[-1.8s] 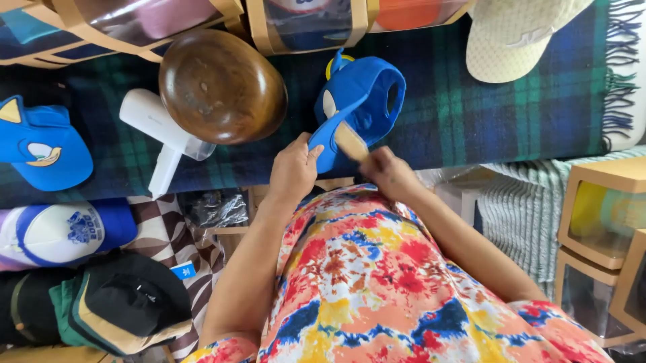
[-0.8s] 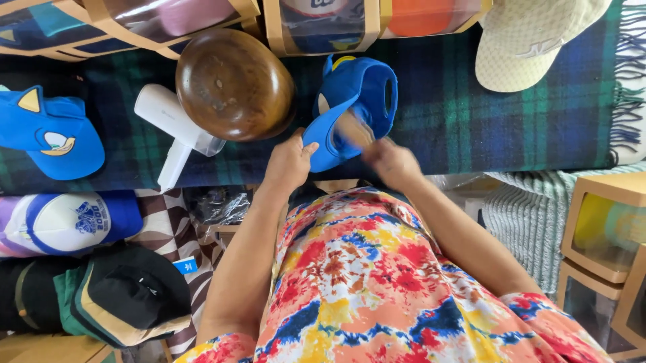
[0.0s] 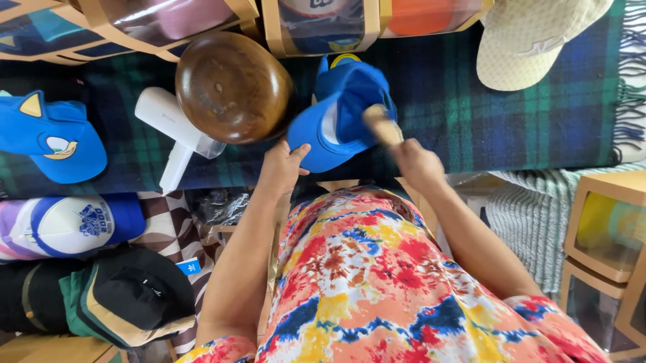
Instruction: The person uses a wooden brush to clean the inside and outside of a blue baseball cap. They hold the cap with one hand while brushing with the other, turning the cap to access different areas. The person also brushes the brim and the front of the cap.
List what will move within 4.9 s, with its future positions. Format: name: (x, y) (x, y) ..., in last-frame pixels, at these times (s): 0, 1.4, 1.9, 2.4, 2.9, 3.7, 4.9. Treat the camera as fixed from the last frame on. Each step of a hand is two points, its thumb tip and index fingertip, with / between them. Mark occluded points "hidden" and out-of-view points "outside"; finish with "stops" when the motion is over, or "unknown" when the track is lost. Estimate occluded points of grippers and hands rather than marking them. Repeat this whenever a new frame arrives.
blue baseball cap: (344, 113) (357, 124) (360, 114) (348, 118) (352, 117) (352, 121) (362, 121)
wooden brush: (385, 127) (395, 114) (366, 136) (391, 127) (347, 150) (395, 126) (403, 109)
left hand: (307, 144)/(299, 133) (319, 147)/(309, 139) (326, 143)/(317, 136) (308, 143)/(299, 135) (313, 146)/(305, 136) (318, 147)/(310, 144) (337, 173)/(318, 156)
right hand: (394, 150)/(406, 153) (401, 136)/(415, 139) (382, 160)/(391, 161) (396, 156)/(409, 154) (359, 171)/(371, 167) (397, 150)/(411, 154) (410, 136)/(427, 131)

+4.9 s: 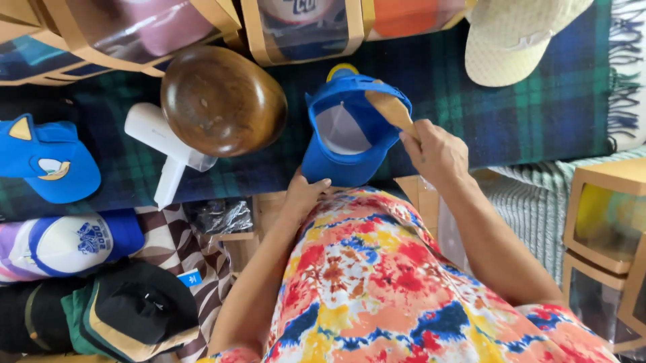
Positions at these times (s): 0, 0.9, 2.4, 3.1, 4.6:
blue baseball cap: (353, 126) (363, 120) (358, 123) (346, 114) (334, 128)
wooden brush: (393, 112) (338, 136) (358, 127) (383, 103) (391, 128)
left hand: (331, 179)/(311, 163) (336, 158)/(330, 149) (325, 153)/(324, 149) (313, 121)/(314, 105) (306, 149)/(299, 130)
right hand: (401, 139)/(418, 134) (356, 162)/(349, 147) (377, 140)/(384, 141) (395, 125)/(402, 121) (405, 156)/(412, 148)

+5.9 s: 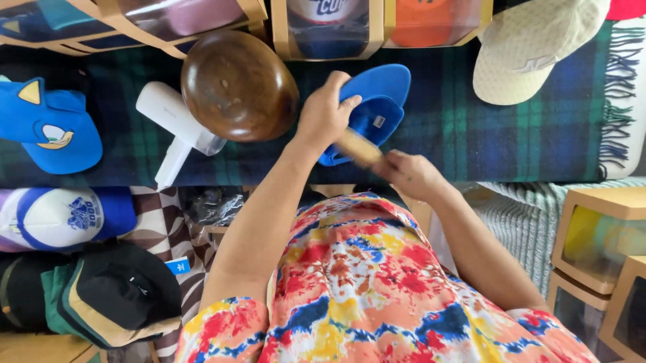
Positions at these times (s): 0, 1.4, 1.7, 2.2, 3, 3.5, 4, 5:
blue baseball cap: (366, 113) (362, 111) (372, 119) (379, 109) (369, 109) (381, 109) (378, 107) (373, 109)
wooden brush: (360, 149) (365, 141) (369, 153) (371, 149) (376, 122) (361, 151) (395, 134) (355, 153)
left hand: (360, 97)/(352, 80) (355, 101)/(345, 81) (373, 103)/(364, 93) (384, 88)/(376, 84) (370, 88)/(358, 91) (376, 94)/(364, 86) (378, 98)/(367, 92) (369, 84)/(361, 89)
right hand: (376, 168)/(385, 166) (377, 161)/(388, 160) (386, 175)/(394, 170) (389, 174)/(397, 167) (383, 147)/(394, 146) (374, 172)/(388, 163) (400, 159)/(412, 161) (361, 162)/(377, 165)

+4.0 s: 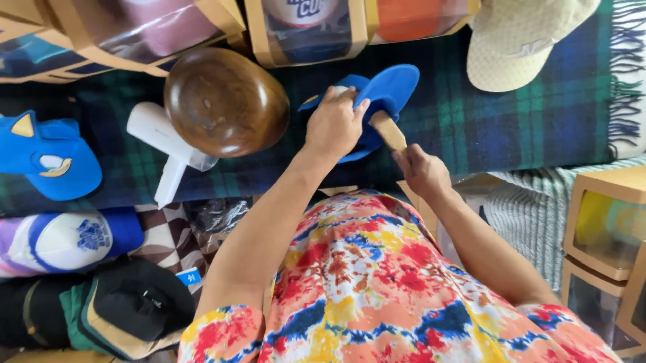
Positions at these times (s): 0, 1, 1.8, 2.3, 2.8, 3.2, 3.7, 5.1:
wooden brush: (390, 132) (350, 155) (388, 131) (345, 165) (381, 146) (353, 178) (358, 154) (366, 141)
left hand: (367, 101)/(355, 95) (356, 87)/(350, 91) (355, 94)/(347, 91) (357, 96)/(347, 96) (356, 98)/(348, 95) (359, 98)/(347, 96) (356, 97)/(346, 94) (362, 99)/(350, 95)
right hand: (396, 157)/(409, 158) (357, 165)/(373, 166) (391, 154)/(404, 161) (370, 178)/(381, 173) (390, 169)/(403, 173) (378, 192)/(388, 188) (371, 173)/(384, 170) (371, 156)/(384, 153)

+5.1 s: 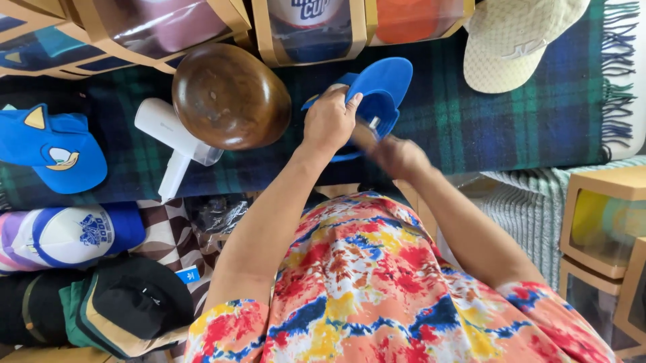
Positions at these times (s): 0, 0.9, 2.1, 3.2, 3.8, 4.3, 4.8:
blue baseball cap: (370, 107) (371, 115) (359, 105) (352, 115) (341, 126) (349, 116) (360, 136)
wooden brush: (366, 139) (369, 147) (396, 124) (367, 136) (382, 108) (395, 90) (381, 143)
left hand: (363, 94)/(352, 92) (361, 97)/(352, 95) (321, 131)/(310, 119) (327, 162)/(316, 152) (319, 173)/(309, 165) (321, 152)/(311, 140) (338, 173)/(329, 174)
right hand: (372, 154)/(384, 151) (381, 166)/(395, 163) (403, 149)/(413, 142) (386, 154)/(396, 157) (390, 137)/(399, 138) (397, 123)/(407, 120) (392, 154)/(391, 150)

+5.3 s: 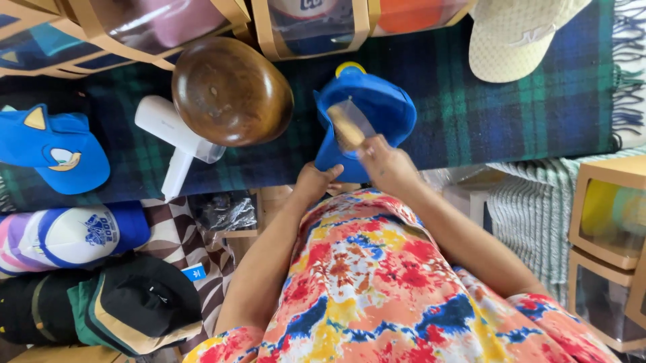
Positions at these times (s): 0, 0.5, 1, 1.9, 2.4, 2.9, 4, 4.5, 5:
blue baseball cap: (365, 121) (361, 119) (366, 126) (357, 115) (359, 114) (347, 119) (359, 109) (366, 87) (361, 101)
wooden brush: (349, 128) (362, 135) (389, 134) (336, 121) (389, 112) (359, 122) (411, 55) (366, 129) (376, 131)
left hand: (343, 163)/(336, 167) (336, 158)/(330, 160) (329, 160)/(321, 152) (335, 160)/(332, 156) (331, 139)/(319, 147) (316, 133)/(309, 140) (343, 88)/(339, 106) (361, 64)/(359, 59) (350, 74)/(344, 69)
right hand: (372, 153)/(374, 147) (378, 156)/(382, 148) (396, 145)/(405, 142) (357, 143)/(363, 143) (405, 138)/(410, 137) (384, 142)/(394, 141) (394, 94)/(406, 98) (390, 147)/(394, 141) (389, 154)/(401, 153)

